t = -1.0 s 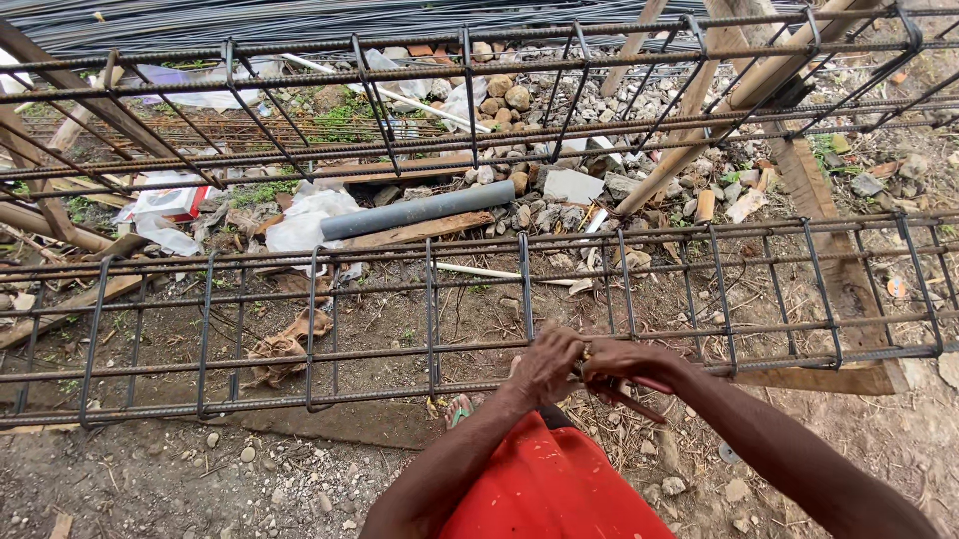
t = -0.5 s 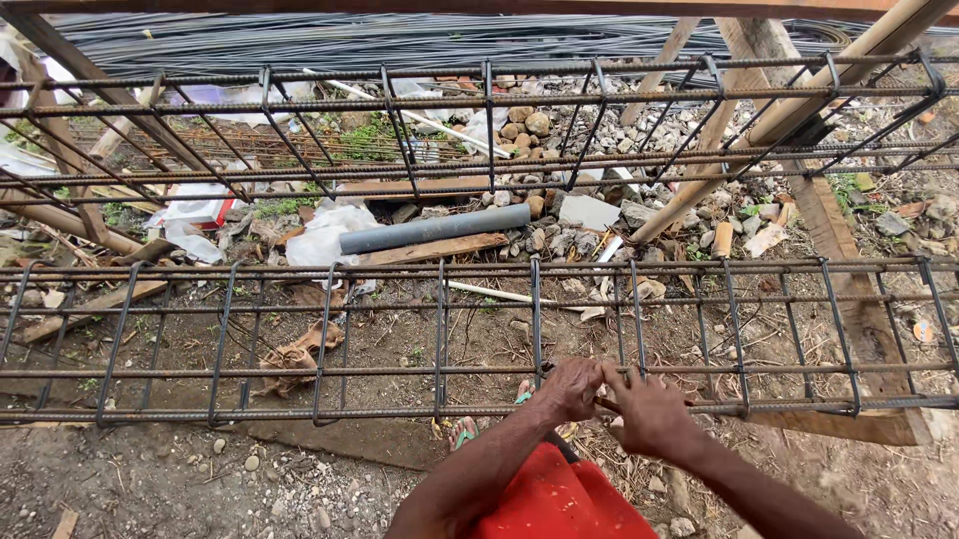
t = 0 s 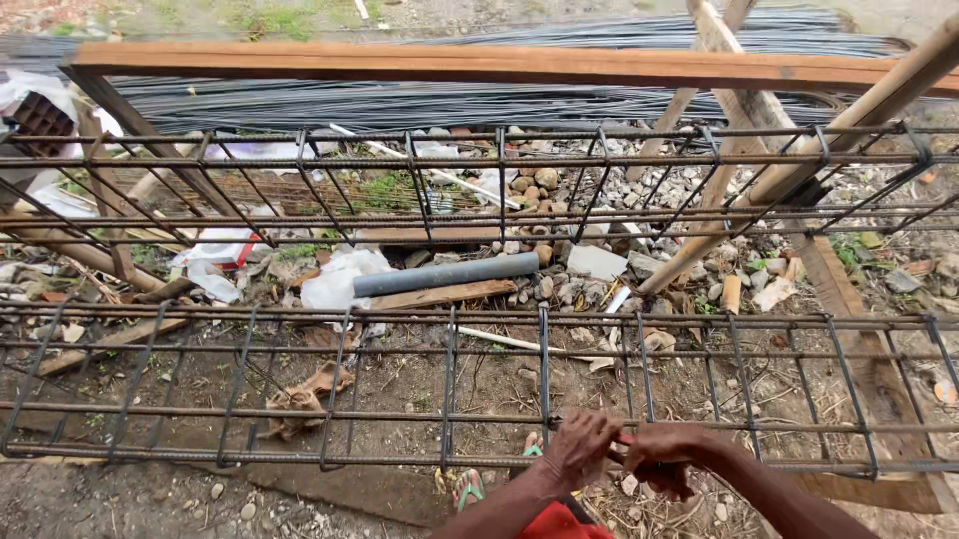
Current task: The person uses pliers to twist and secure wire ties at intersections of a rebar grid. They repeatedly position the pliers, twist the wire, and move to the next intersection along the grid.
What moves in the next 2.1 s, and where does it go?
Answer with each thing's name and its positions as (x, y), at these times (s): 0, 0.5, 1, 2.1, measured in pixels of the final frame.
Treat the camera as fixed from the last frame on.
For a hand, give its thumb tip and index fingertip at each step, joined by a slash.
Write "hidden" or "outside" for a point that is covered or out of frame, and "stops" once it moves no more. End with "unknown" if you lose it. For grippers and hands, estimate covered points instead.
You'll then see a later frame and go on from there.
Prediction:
red-handled pliers: (622, 446) (620, 428) (621, 421) (636, 441)
left hand: (611, 447)/(619, 427) (599, 435)/(617, 416) (621, 426)/(619, 399) (649, 445)/(618, 444)
right hand: (632, 466)/(638, 473) (640, 430)/(643, 419) (656, 430)/(616, 395) (638, 448)/(657, 452)

